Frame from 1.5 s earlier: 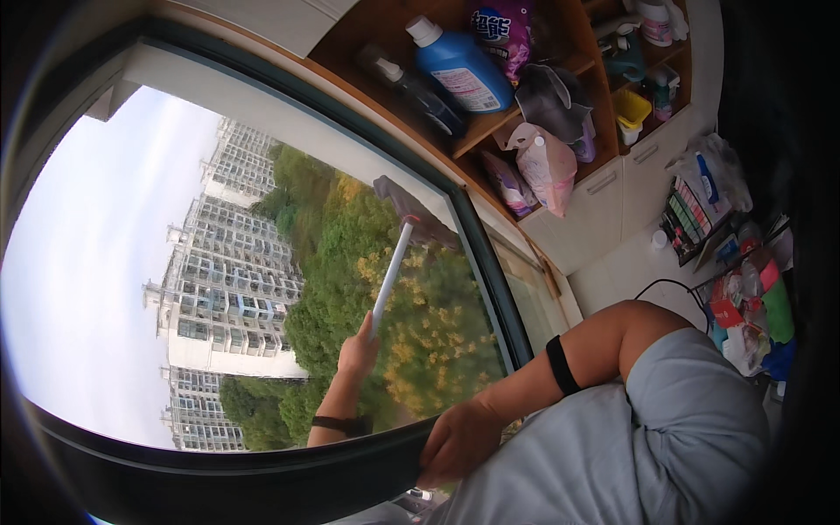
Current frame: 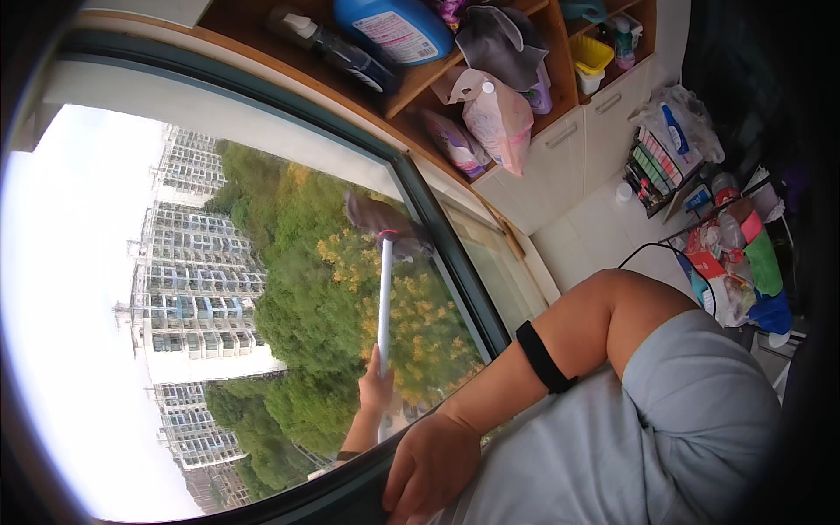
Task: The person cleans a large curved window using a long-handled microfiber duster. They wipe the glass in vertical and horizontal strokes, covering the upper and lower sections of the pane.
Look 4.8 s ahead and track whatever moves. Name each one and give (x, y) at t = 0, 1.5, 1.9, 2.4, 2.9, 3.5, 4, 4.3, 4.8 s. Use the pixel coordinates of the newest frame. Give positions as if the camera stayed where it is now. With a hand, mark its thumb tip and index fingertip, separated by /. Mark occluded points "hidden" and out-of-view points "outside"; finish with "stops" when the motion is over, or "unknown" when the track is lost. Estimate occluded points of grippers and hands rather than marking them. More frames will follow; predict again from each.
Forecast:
long-handled duster with gray cloth head: (387, 252) (376, 202) (414, 301) (352, 207) (295, 248) (342, 295) (304, 199) (326, 208) (362, 207)
left hand: (389, 365)/(370, 338) (411, 286)/(389, 262) (410, 412)/(399, 386) (374, 303)/(387, 306) (361, 339)/(355, 343) (363, 372)/(361, 378) (334, 285)/(326, 292) (346, 291)/(336, 295) (371, 279)/(358, 276)
right hand: (435, 515)/(421, 519) (439, 514)/(419, 519) (436, 515)/(419, 517) (439, 507)/(424, 510) (433, 493)/(420, 502) (434, 493)/(419, 499) (441, 503)/(423, 509) (446, 506)/(427, 512) (440, 507)/(421, 511)

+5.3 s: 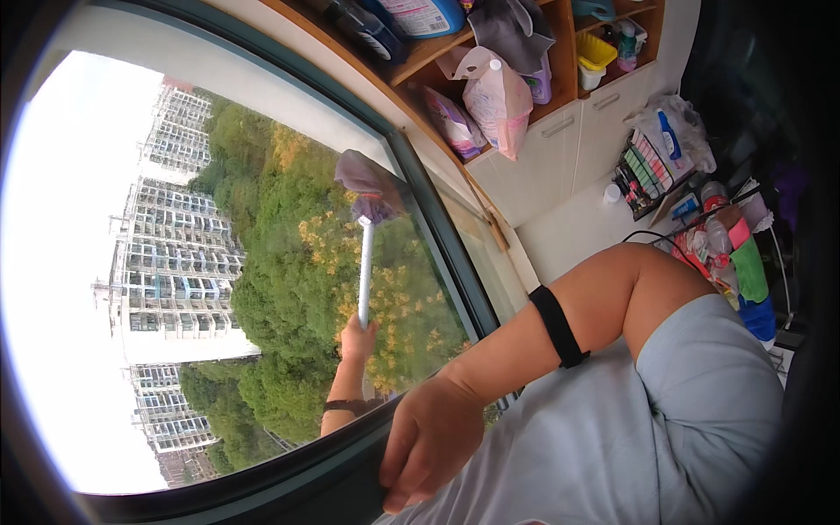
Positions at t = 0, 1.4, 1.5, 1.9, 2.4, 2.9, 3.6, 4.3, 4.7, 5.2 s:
long-handled duster with gray cloth head: (367, 234) (343, 342) (293, 254) (266, 292) (71, 182) (132, 314) (273, 330) (190, 262) (32, 256) hidden
left hand: (374, 323)/(362, 325) (350, 425)/(342, 430) (317, 364)/(309, 371) (324, 385)/(320, 392) (147, 296)/(149, 311) (245, 393)/(235, 392) (335, 370)/(336, 379) (284, 354)/(278, 361) (119, 399)/(118, 413) (40, 233)/(32, 242)
right hand: (428, 484)/(406, 494) (420, 480)/(396, 490) (419, 476)/(398, 484) (415, 471)/(395, 475) (423, 458)/(408, 460) (418, 443)/(397, 458) (419, 443)/(399, 455) (419, 443)/(399, 454) (427, 459)/(415, 458) (429, 452)/(414, 459)

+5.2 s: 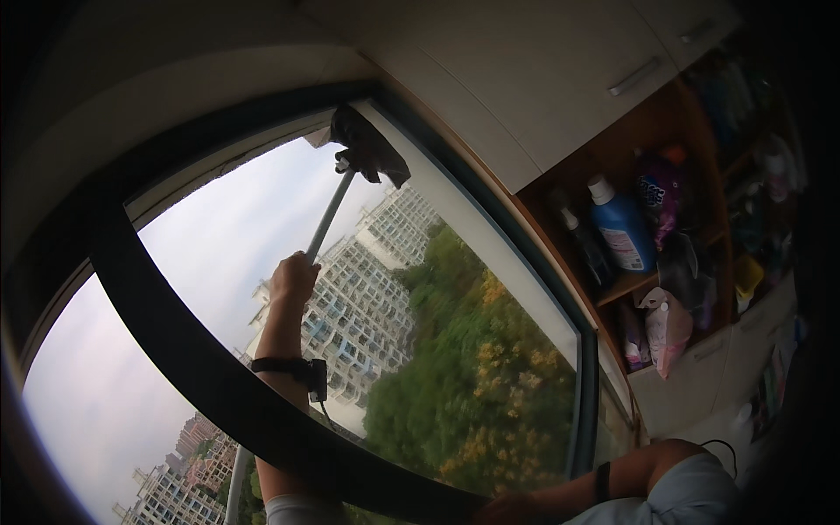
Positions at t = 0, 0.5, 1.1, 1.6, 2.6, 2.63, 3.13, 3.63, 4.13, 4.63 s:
long-handled duster with gray cloth head: (340, 192) (331, 174) (396, 239) (399, 256) (267, 314) (285, 330) (466, 470) (280, 472) (313, 523) outside
left hand: (318, 268)/(305, 265) (297, 211)/(296, 215) (344, 284)/(343, 273) (366, 330)/(352, 335) (349, 397)/(353, 408) (366, 411)/(368, 422) (460, 524)/(451, 522) (347, 495)/(357, 503) outside outside
right hand: outside outside outside (480, 521)/(460, 523) outside outside outside outside outside outside

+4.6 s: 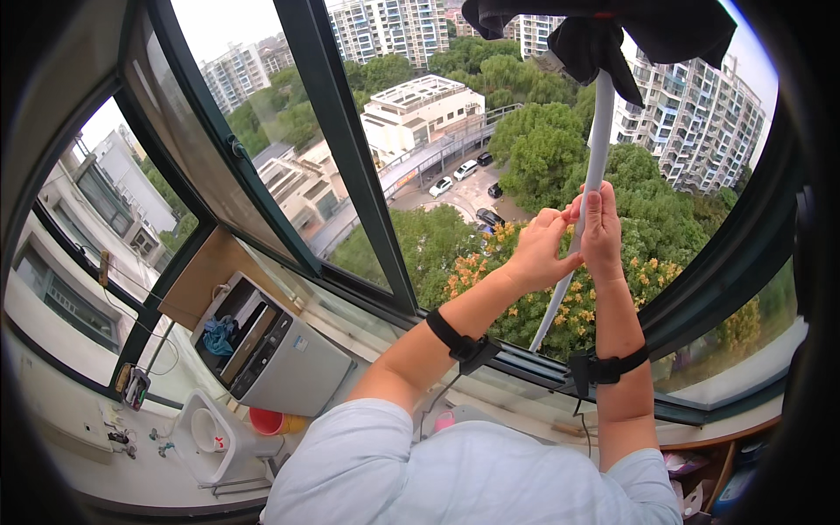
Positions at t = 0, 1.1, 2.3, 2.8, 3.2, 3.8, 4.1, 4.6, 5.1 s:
long-handled duster with gray cloth head: (601, 125) outside outside (436, 203) (301, 109) (329, 189) (428, 214) (341, 219) (492, 257)
left hand: (575, 253)/(570, 220) (464, 211)/(422, 187) (483, 225)/(436, 198) (488, 227)/(439, 192) (489, 220)/(439, 182) (503, 224)/(454, 179) (507, 224)/(456, 173) (506, 216)/(461, 174) (515, 226)/(469, 174)
right hand: (593, 188)/(581, 188) (430, 54)/(415, 62) (415, 17)/(417, 49) (472, 191)/(474, 217) (366, 107)/(380, 121) (378, 180)/(393, 188) (473, 209)/(485, 216) (388, 218)/(401, 225) (543, 236)/(552, 246)

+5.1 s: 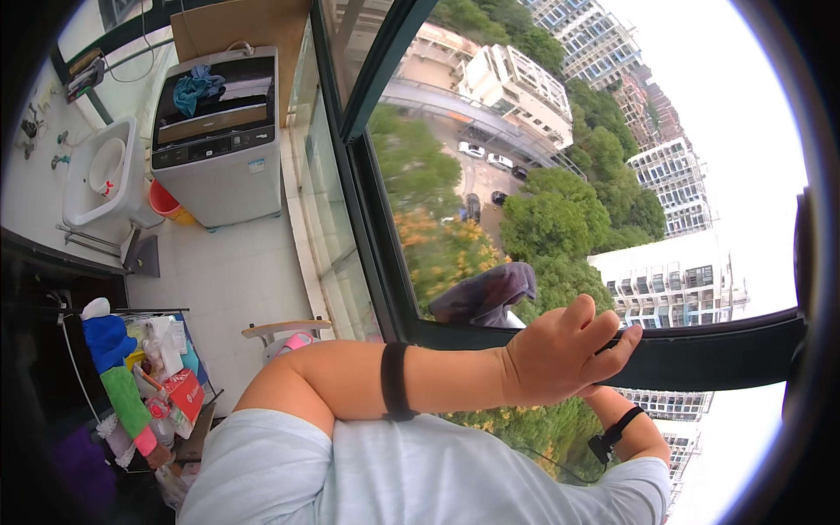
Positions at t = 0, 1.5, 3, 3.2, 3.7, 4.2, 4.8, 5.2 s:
long-handled duster with gray cloth head: (501, 308) (630, 170) hidden hidden (713, 120) hidden hidden hidden
left hand: (589, 378)/(641, 331) (570, 343)/(596, 294) (567, 342)/(595, 301) (561, 342)/(588, 301) (558, 342)/(587, 299) (561, 341)/(590, 298) (555, 336)/(587, 293) (570, 340)/(590, 292)
right hand: (554, 350)/(545, 359) (613, 202)/(593, 205) unknown

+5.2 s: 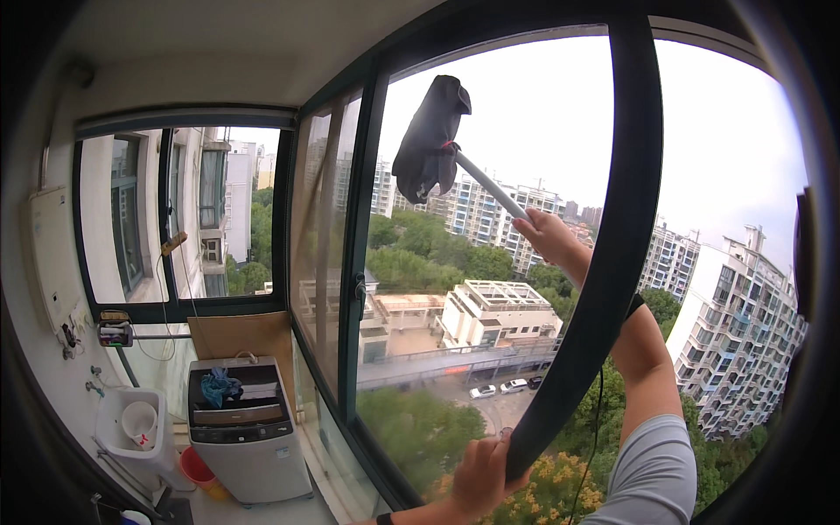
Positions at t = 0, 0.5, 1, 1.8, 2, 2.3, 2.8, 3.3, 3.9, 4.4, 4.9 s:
long-handled duster with gray cloth head: (469, 167) (524, 154) (441, 367) (455, 434) (478, 466) (390, 379) (509, 492) (540, 362) (500, 413) (501, 437) (487, 463)
left hand: (528, 467)/(507, 433) (553, 498)/(543, 456) (563, 499)/(555, 459) (574, 497)/(570, 456) (574, 488)/(571, 456) (561, 479)/(569, 454) (551, 483)/(548, 439) (547, 475)/(540, 444) (543, 478)/(541, 449) stops
right hand: (518, 224)/(526, 233) (547, 225)/(545, 235) (486, 406)/(492, 401) (502, 469)/(500, 453) (528, 479)/(524, 468) (426, 414)/(426, 403) (561, 497)/(554, 486) (511, 430)/(515, 429) (486, 454)/(484, 442) (474, 462)/(487, 465) (500, 478)/(502, 476)

